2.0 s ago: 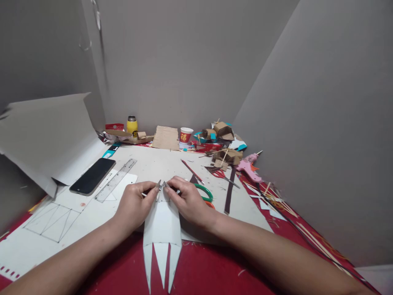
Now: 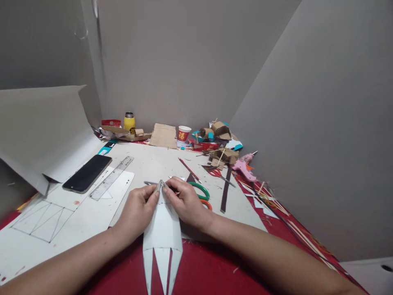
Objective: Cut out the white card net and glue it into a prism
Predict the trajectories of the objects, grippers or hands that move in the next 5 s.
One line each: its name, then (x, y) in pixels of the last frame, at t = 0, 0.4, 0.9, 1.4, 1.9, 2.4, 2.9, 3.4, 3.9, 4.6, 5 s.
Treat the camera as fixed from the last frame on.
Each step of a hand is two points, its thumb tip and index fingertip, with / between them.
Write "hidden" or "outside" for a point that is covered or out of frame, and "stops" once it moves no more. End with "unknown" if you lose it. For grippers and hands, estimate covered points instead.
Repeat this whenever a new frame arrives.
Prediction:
left hand: (162, 192)/(171, 193) (163, 194)/(172, 191) (161, 193)/(166, 199) (161, 194)/(165, 203) (158, 192)/(160, 202) (155, 190)/(163, 191) (156, 189)/(164, 188) (158, 180)/(166, 181) (158, 179)/(165, 179) (159, 178)/(168, 176) (159, 181)/(168, 180)
right hand: (165, 187)/(167, 197) (165, 187)/(168, 196) (165, 187)/(169, 191) (167, 184)/(166, 193) (165, 188)/(167, 196) (165, 196)/(165, 205) (164, 193)/(165, 202) (164, 192)/(165, 202) (163, 192)/(166, 203) (162, 192)/(162, 202) (162, 193)/(162, 204)

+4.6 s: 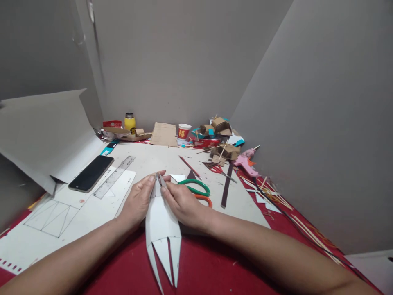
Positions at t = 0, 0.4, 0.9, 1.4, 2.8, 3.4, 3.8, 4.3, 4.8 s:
white card net: (162, 221) (162, 222) (162, 223) (165, 223) (152, 206) (133, 187) (131, 186) (145, 211) (146, 210)
left hand: (157, 175)/(166, 173) (157, 178)/(167, 177) (158, 178)/(168, 178) (158, 178)/(169, 179) (139, 164)/(144, 165) (118, 158)/(119, 157) (115, 157)/(116, 155) (144, 169)/(146, 171) (148, 170)/(151, 175)
right hand: (162, 188)/(161, 198) (161, 189)/(161, 200) (161, 190)/(162, 200) (161, 190)/(163, 200) (159, 180)/(157, 190) (156, 198)/(152, 182) (156, 205)/(152, 178) (212, 169)/(207, 166) (211, 160)/(214, 164)

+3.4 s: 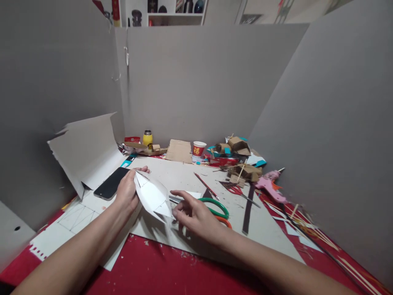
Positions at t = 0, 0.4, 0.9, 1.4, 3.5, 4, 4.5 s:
white card net: (153, 197) (151, 196) (163, 222) (164, 222) (161, 228) (161, 228) (167, 241)
pink glue gun: (270, 185) (270, 185) (270, 185) (270, 185) (311, 155) (209, 187) (207, 205)
left hand: (140, 169)/(141, 169) (138, 169)/(139, 167) (163, 182)/(165, 184) (166, 183)/(169, 189) (164, 188)/(166, 192) (165, 186)/(168, 190) (174, 202)/(173, 199)
right hand: (174, 212)/(170, 196) (174, 218)/(170, 191) (232, 189)/(226, 185) (230, 179)/(233, 183) (313, 173)/(325, 155) (211, 201)/(209, 197) (222, 222)/(214, 214)

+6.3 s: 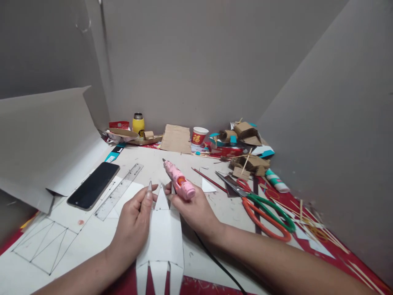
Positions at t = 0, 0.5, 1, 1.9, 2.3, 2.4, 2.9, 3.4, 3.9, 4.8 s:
white card net: (162, 236) (163, 242) (165, 242) (168, 239) (169, 240) (168, 239) (168, 234) (165, 238) (152, 209) (155, 251)
pink glue gun: (179, 180) (181, 184) (179, 187) (179, 184) (178, 184) (179, 183) (183, 180) (179, 183) (182, 172) (167, 183)
left hand: (154, 193)/(160, 189) (157, 198)/(159, 183) (163, 199)/(172, 188) (163, 201)/(171, 195) (164, 202)/(169, 194) (163, 201)/(169, 191) (159, 209)/(169, 203) (157, 212)/(160, 215) (146, 187)/(146, 187) (159, 214)/(162, 225)
right hand: (171, 194)/(168, 191) (166, 198)/(168, 194) (166, 200)/(168, 196) (167, 197)/(168, 194) (167, 197)/(168, 194) (167, 196)/(169, 194) (170, 193)/(173, 190) (168, 195)/(170, 193) (173, 178)/(180, 185) (173, 208)/(164, 198)

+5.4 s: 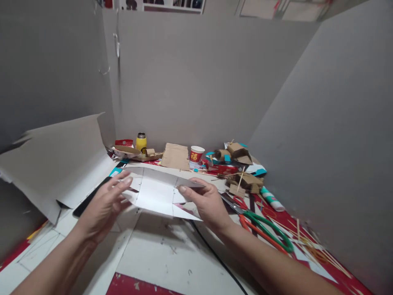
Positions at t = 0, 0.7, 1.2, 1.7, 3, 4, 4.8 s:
white card net: (157, 192) (163, 235) (162, 235) (159, 239) (160, 228) (155, 218) (158, 214)
left hand: (134, 179)/(134, 172) (155, 214)/(157, 210) (162, 210)/(166, 214) (163, 216)/(164, 228) (159, 204)/(161, 201) (153, 197)/(158, 196) (146, 199)/(151, 200)
right hand: (179, 187)/(185, 190) (173, 214)/(171, 218) (173, 213)/(176, 220) (167, 222)/(165, 225) (168, 207)/(170, 216) (168, 226)/(167, 234) (191, 201)/(171, 189)

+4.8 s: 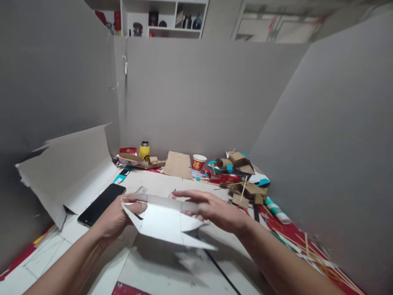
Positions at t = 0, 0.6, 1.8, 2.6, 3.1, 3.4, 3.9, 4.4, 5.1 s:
white card net: (163, 220) (167, 216) (167, 239) (178, 283) (167, 244) (168, 251) (168, 229) (159, 245) (157, 265)
left hand: (151, 205)/(155, 206) (150, 201)/(150, 208) (156, 214)/(160, 208) (179, 265)/(191, 273) (159, 221)/(165, 220) (164, 227)/(167, 228) (153, 198)/(156, 204) (154, 206)/(160, 205) (148, 205)/(166, 211)
right hand: (194, 208)/(175, 196) (191, 207)/(181, 200) (211, 222)/(186, 206) (185, 273)/(194, 283) (183, 243)/(170, 221) (182, 237)/(188, 248) (181, 228)/(169, 226) (170, 241)/(163, 216) (163, 235)/(158, 214)

